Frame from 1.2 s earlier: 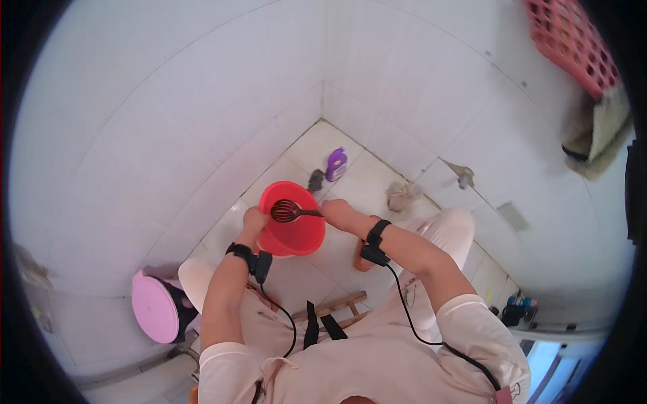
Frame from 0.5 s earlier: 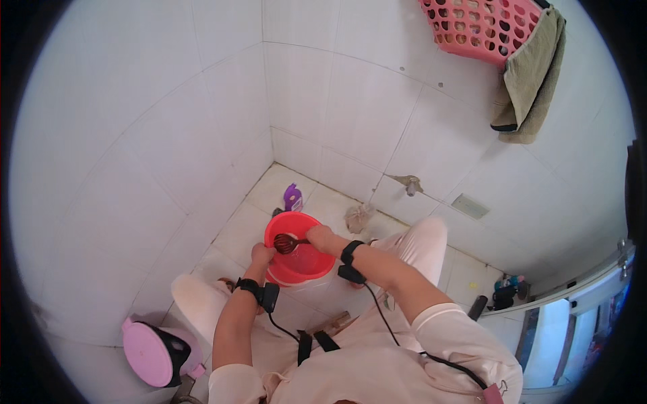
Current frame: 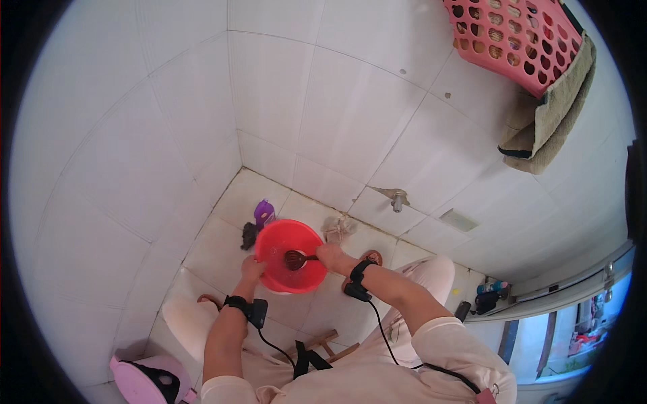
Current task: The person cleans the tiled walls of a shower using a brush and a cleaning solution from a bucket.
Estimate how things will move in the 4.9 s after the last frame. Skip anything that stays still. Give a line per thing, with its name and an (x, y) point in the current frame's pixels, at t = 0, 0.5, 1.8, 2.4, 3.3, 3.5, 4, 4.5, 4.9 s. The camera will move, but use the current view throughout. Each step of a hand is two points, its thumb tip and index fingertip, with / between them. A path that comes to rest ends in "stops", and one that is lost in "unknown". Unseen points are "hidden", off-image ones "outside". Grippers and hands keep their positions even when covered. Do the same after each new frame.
dark long-handled scrub brush: (302, 259) (347, 141) (344, 173) (325, 173) (283, 154) (277, 143) (272, 137) (282, 148) (290, 179)
left hand: (263, 263)/(257, 260) (252, 264)/(247, 264) (271, 219)/(266, 207) (271, 216)/(265, 208) (266, 224)/(260, 215) (265, 226)/(258, 216) (265, 229)/(258, 219) (262, 231)/(255, 222) (260, 237)/(254, 231)
right hand: (322, 258)/(321, 255) (388, 157)/(392, 154) (374, 181)/(380, 179) (350, 179)/(359, 177) (314, 170)/(320, 169) (307, 159)/(314, 158) (298, 157)/(307, 158) (308, 168)/(316, 167) (308, 186)/(315, 184)

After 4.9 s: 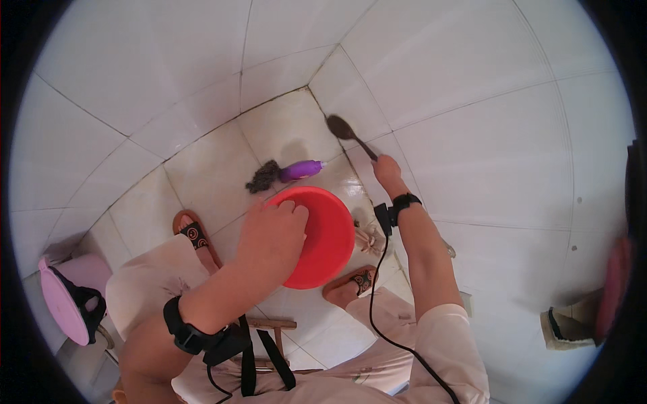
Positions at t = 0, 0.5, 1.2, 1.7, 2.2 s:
dark long-handled scrub brush: (356, 138) (354, 149) (346, 97) (355, 155) (305, 229)
left hand: (298, 236)/(294, 220) (284, 221)/(284, 211) (288, 216)/(292, 206) (275, 202)/(271, 186) (277, 214)/(273, 204)
right hand: (370, 162)/(378, 164) (370, 175)/(378, 177) (359, 129)/(366, 135) (388, 206)/(390, 216) (330, 251)/(337, 249)

